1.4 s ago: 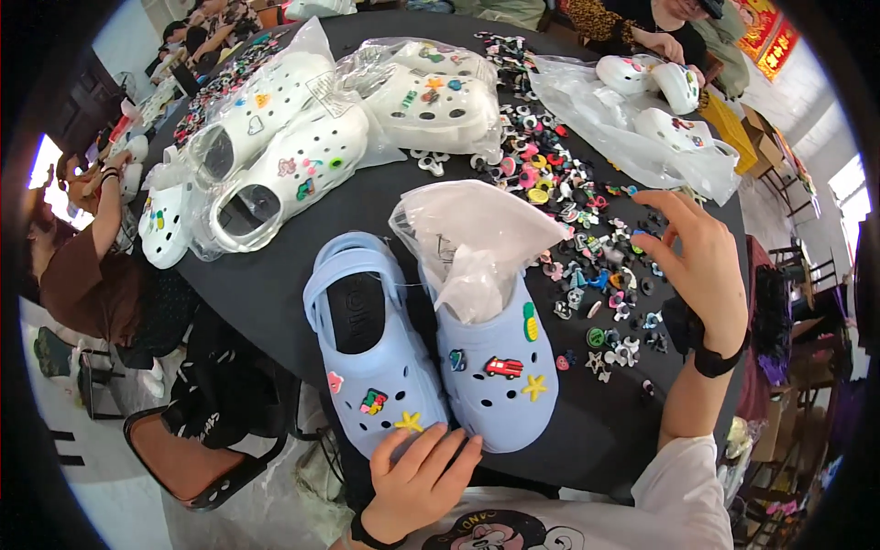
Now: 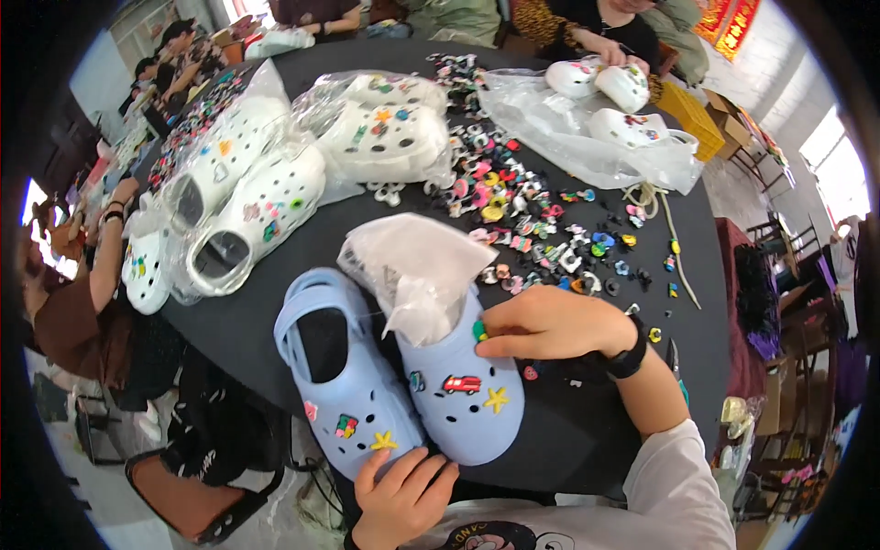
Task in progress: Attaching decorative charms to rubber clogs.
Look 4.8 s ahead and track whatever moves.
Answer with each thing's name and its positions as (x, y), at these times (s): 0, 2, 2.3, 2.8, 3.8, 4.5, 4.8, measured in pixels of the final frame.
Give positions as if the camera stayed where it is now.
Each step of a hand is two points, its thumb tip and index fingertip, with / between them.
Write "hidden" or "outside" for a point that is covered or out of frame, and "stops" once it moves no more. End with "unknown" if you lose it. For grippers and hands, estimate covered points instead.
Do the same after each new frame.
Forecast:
left hand: (447, 481)/(450, 468) (449, 477)/(440, 451) (439, 470)/(444, 455) (421, 469)/(320, 437) (413, 467)/(311, 427) stops
right hand: (482, 355)/(507, 346) (531, 372)/(534, 359) (522, 358)/(516, 346) (534, 365)/(542, 362) (455, 390)/(466, 367) (518, 281)/(546, 273) (515, 303)/(505, 308)

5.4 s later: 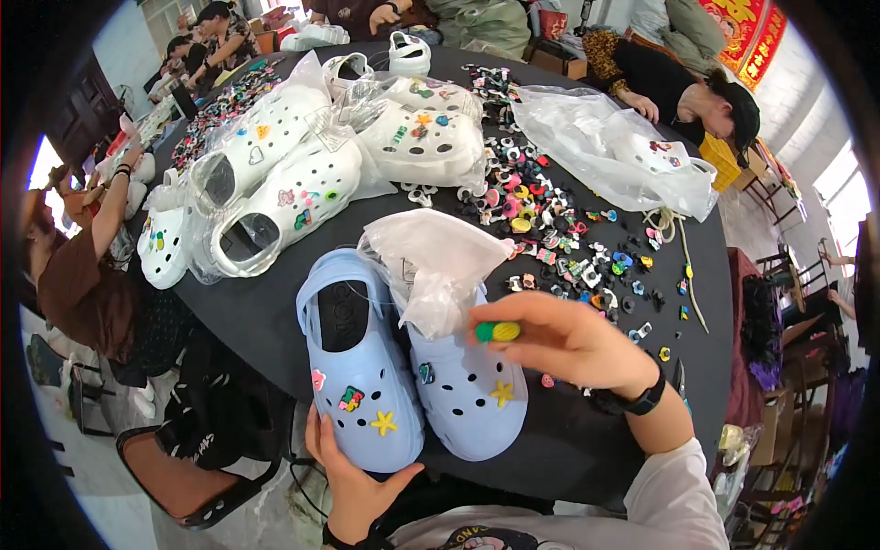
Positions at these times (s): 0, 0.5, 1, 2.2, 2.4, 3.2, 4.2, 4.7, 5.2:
pineapple charm: (498, 331) (746, 294) (770, 292) (495, 341) (488, 342) (481, 342) (488, 340) stops
left hand: (417, 467)/(318, 416) (408, 470)/(310, 416) (397, 468)/(332, 422) (405, 464)/(365, 413) (405, 462)/(367, 413) (470, 467)/(462, 424) (471, 462)/(467, 422) (467, 483)/(472, 457) (465, 479)/(469, 457)
right hand: (515, 354)/(478, 311) (769, 315)/(733, 272) (810, 324)/(779, 282) (503, 354)/(500, 343) (495, 355)/(490, 345) (494, 376)/(492, 357) (584, 283)/(583, 268) (586, 269)/(587, 259) (586, 274)/(591, 262)

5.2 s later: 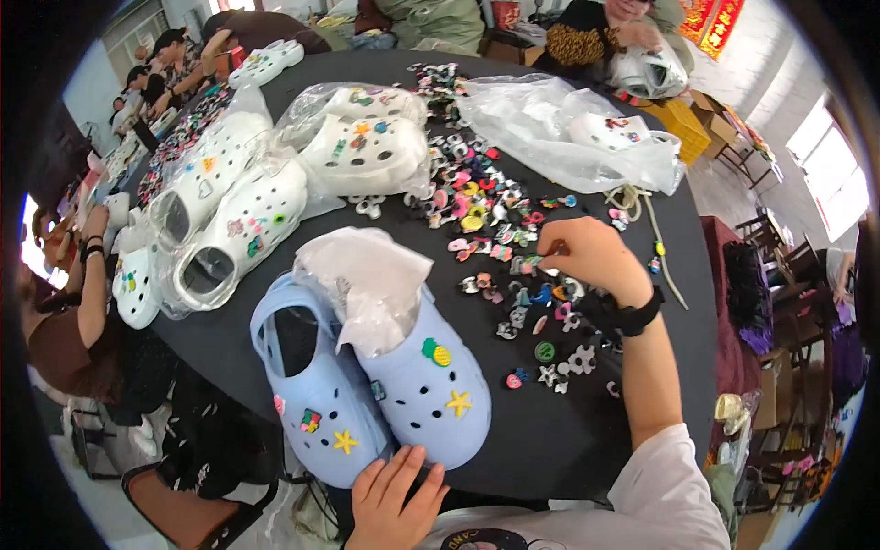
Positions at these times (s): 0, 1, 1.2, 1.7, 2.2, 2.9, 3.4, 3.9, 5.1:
green lettered charm: (529, 263) (428, 388) (425, 387) (422, 391) (418, 387) (421, 385) (429, 386) stops
pink and brown cartoon charm: hidden hidden hidden hidden hidden hidden (477, 276) (468, 356) (314, 499)
left hand: (441, 488)/(439, 467) (446, 491)/(442, 467) (446, 492)/(444, 466) (446, 495)/(440, 468) (465, 467)/(439, 425) (460, 464)/(436, 410) (433, 507)/(428, 489) (381, 501)/(374, 493) (340, 498)/(330, 496)
right hand: (545, 265)/(550, 252) (449, 404)/(425, 376) (442, 407)/(418, 378) (456, 407)/(446, 381) (461, 415)/(430, 377) (476, 428)/(452, 398) (501, 294)/(486, 276) (487, 343)/(495, 318) (452, 438)/(420, 420)

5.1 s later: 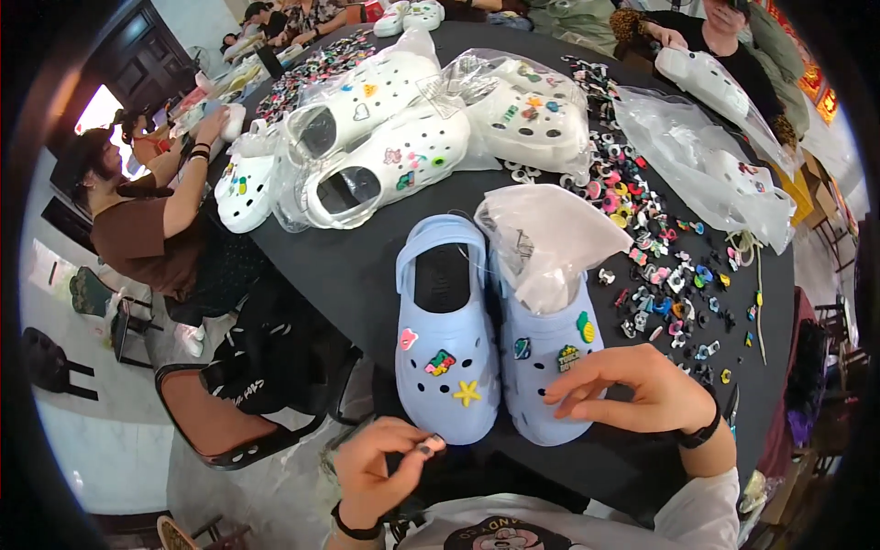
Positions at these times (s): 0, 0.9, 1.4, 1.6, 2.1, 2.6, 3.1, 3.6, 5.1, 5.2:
light blue clog: (445, 330) (445, 330) (445, 330) (445, 330) (445, 330) (445, 330) (445, 330) (439, 325) (373, 300) (373, 300)
light blue clog with paper stuffing: (547, 341) (547, 341) (547, 341) (547, 341) (547, 341) (547, 341) (547, 341) (549, 339) (477, 337) (474, 336)
pink and brown cartoon charm: (432, 446) (417, 389) (422, 390) (420, 390) (415, 387) (424, 391) (337, 322) stops
left hand: (427, 450)/(419, 447) (425, 398)/(408, 381) (425, 403)/(411, 393) (418, 404)/(411, 390) (414, 398)/(408, 393) (445, 439)/(429, 395) (401, 432)/(355, 382) (464, 436)/(368, 359) (335, 200)/(303, 185) (321, 197)/(304, 186)
right hand: (578, 413)/(554, 389) (584, 408)/(563, 391) (584, 411)/(561, 393) (583, 413)/(562, 395) (588, 418)/(566, 399) (589, 423)/(568, 403) (605, 409)/(594, 391) (606, 392)/(600, 314) (535, 444)/(504, 378) (534, 445)/(502, 382)

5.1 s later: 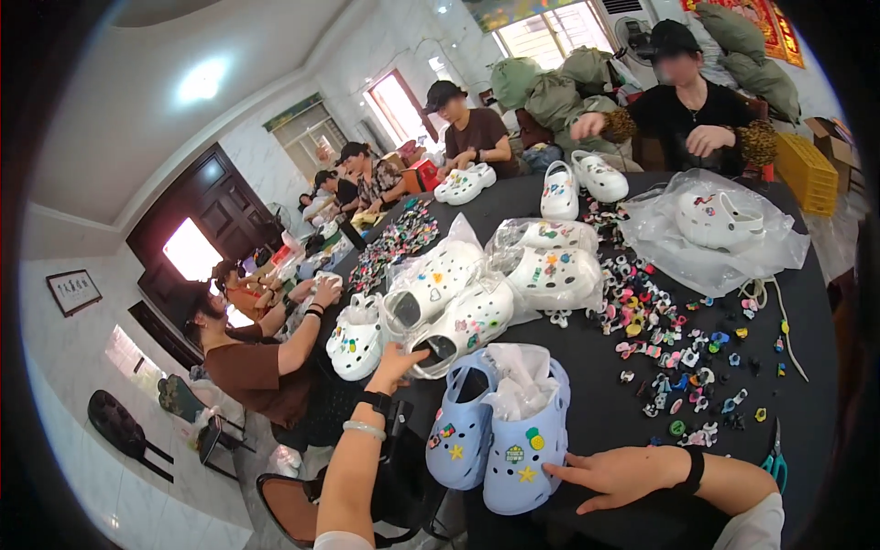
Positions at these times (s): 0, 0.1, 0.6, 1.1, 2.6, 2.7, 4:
light blue clog with paper stuffing: (524, 436) (522, 436) (524, 436) (504, 432) (376, 357) stops
pair of white clogs: (451, 305) (444, 305) (381, 334) (321, 497) (362, 520) (364, 518) (498, 408)
clear plastic shoe bag: (451, 300) (447, 300) (380, 341) (327, 491) (359, 508) (361, 506) (503, 420)
left hand: (424, 356)/(399, 345) (414, 354)/(399, 346) (292, 347)/(291, 338) (246, 516)/(246, 511) outside/(289, 547) outside/(287, 543) (438, 456)/(431, 432)
right hand: (576, 510)/(547, 463) (576, 511)/(545, 465) (577, 511)/(542, 470) (549, 510)/(515, 463) (415, 417)/(408, 393) (421, 422)/(413, 398) (552, 406)/(542, 403)

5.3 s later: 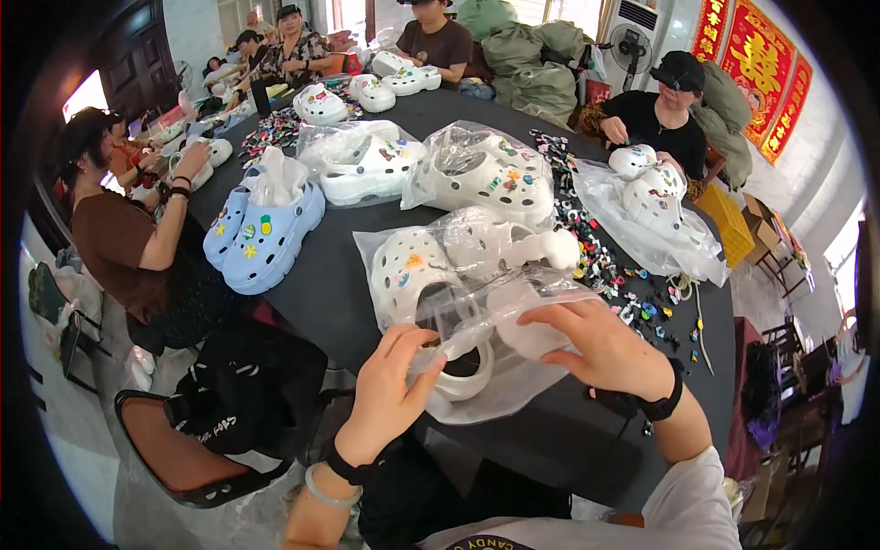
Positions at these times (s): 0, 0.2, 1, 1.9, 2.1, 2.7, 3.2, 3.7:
pair of white clogs: (461, 291) (456, 294) (495, 383) (507, 409) (505, 410) (516, 405) (513, 393) (520, 399)
clear plastic shoe bag: (470, 313) (463, 314) (488, 380) (504, 397) (508, 403) (481, 380) (467, 365) (477, 332)
left hand: (440, 360)/(429, 344) (438, 359)/(435, 351) (350, 334)/(335, 312) (367, 295)/(395, 299) (445, 299)/(445, 306) (386, 246)/(390, 257) (387, 231)/(380, 237) (511, 396)/(505, 385)
right hand: (550, 368)/(529, 323) (556, 353)/(511, 317) (550, 488)/(551, 442) (602, 484)/(592, 467) (601, 488)/(586, 467) (618, 477)/(601, 443) (607, 471)/(589, 435) (600, 475)/(583, 437)

